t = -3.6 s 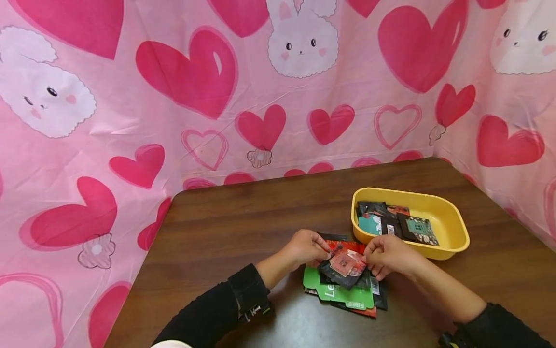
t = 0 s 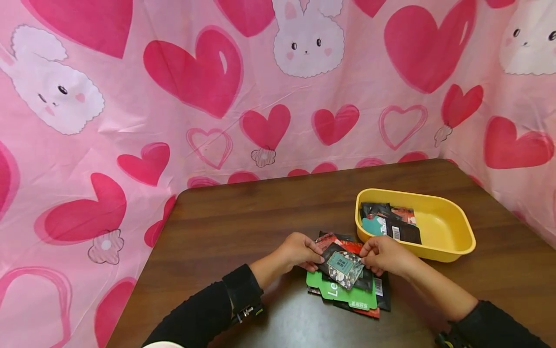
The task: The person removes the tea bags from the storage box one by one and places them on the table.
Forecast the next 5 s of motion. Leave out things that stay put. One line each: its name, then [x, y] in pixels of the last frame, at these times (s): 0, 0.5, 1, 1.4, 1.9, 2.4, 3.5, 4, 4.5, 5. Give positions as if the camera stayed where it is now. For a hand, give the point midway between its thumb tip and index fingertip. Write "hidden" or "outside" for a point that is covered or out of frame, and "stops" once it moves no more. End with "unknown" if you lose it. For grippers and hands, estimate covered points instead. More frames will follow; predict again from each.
black tea bag with barcode: [405, 232] [404, 232] [402, 232] [405, 231] [396, 216] [346, 233] [345, 263] [355, 272] stops
teal LeTea tea bag: [374, 225] [374, 225] [374, 225] [374, 225] [374, 225] [374, 225] [374, 225] [374, 225] [404, 235] [402, 229]
left hand: [321, 262] [327, 227] [384, 216] [388, 217] [375, 211] [329, 228] [323, 253] [350, 204] [378, 224] [370, 218]
right hand: [359, 265] [382, 234] [424, 226] [415, 222] [405, 206] [359, 225] [353, 251] unknown

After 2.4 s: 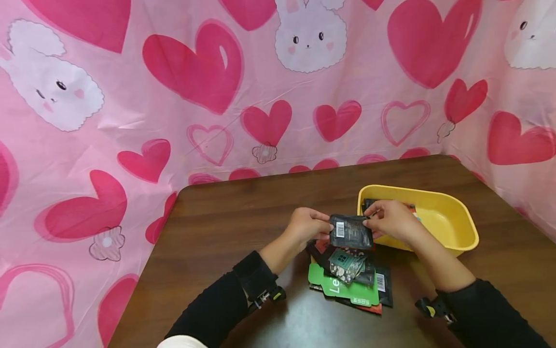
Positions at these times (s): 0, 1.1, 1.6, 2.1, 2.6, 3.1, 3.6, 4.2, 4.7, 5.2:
black tea bag with barcode: [351, 232] [352, 263] [364, 274] [364, 274] [364, 274] [364, 274] hidden hidden hidden hidden
teal LeTea tea bag: [397, 229] [397, 229] [397, 229] [414, 236] [411, 228] [372, 230] [352, 260] [352, 253] [367, 256] [367, 256]
left hand: [331, 226] [326, 251] [353, 202] [381, 222] [373, 216] [337, 226] [322, 266] [324, 259] [345, 215] [384, 201]
right hand: [362, 222] [356, 249] unknown

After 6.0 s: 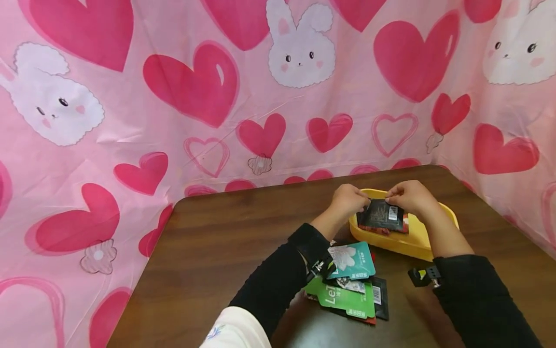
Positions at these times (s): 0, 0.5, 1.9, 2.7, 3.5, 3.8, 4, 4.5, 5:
black tea bag with barcode: [382, 215] [347, 251] [336, 264] [336, 264] [336, 264] [336, 264] [336, 264] [336, 264] hidden
black and orange tea bag: [377, 230] [377, 230] [377, 230] [372, 212] [338, 241] [336, 248] [337, 248] [346, 269] [346, 269]
black tea bag with barcode: [368, 210] [368, 210] [368, 210] [368, 210] [368, 210] [368, 210] [368, 210] [368, 210] [377, 219]
left hand: [367, 203] [334, 237] [370, 204] [370, 212] [326, 245] [328, 251] [329, 251] [361, 210] [380, 210]
right hand: [385, 202] [355, 239] [396, 211] [391, 213] [356, 237] [355, 244] [357, 243] [403, 197] [387, 213]

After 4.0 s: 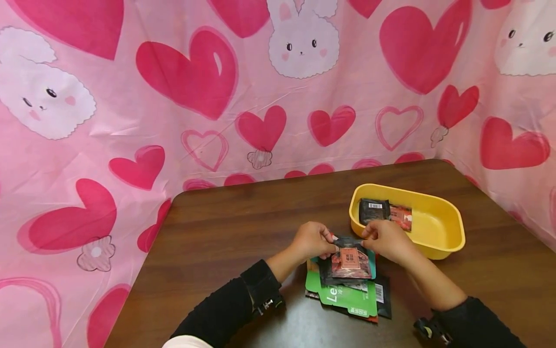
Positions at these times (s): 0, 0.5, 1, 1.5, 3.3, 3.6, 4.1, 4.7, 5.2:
black and orange tea bag: [350, 258] [363, 286] [363, 286] [363, 286] [363, 286] [363, 286] [363, 286] [363, 286] hidden
black tea bag with barcode: [374, 211] [374, 211] [383, 218] [385, 198] [356, 270] [356, 270] [356, 270] [356, 270] hidden
black and pink tea bag: [400, 217] [400, 217] [400, 217] [400, 217] [400, 217] [399, 218] [395, 206] [354, 254] [340, 243]
left hand: [332, 249] [365, 208] [384, 207] [377, 202] [381, 205] [387, 207] [380, 205] [335, 256] [322, 252]
right hand: [361, 241] [409, 194] [391, 210] unknown

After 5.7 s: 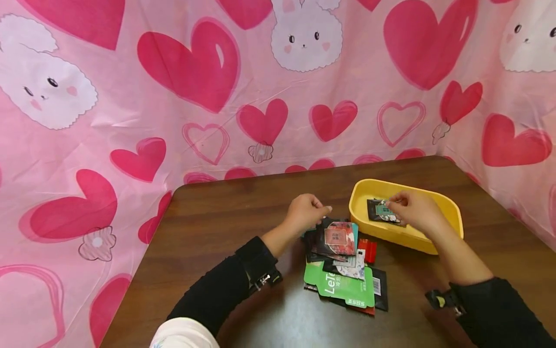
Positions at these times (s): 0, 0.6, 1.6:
left hand: [326, 214] [373, 187] unknown
right hand: [386, 205] [405, 204] unknown

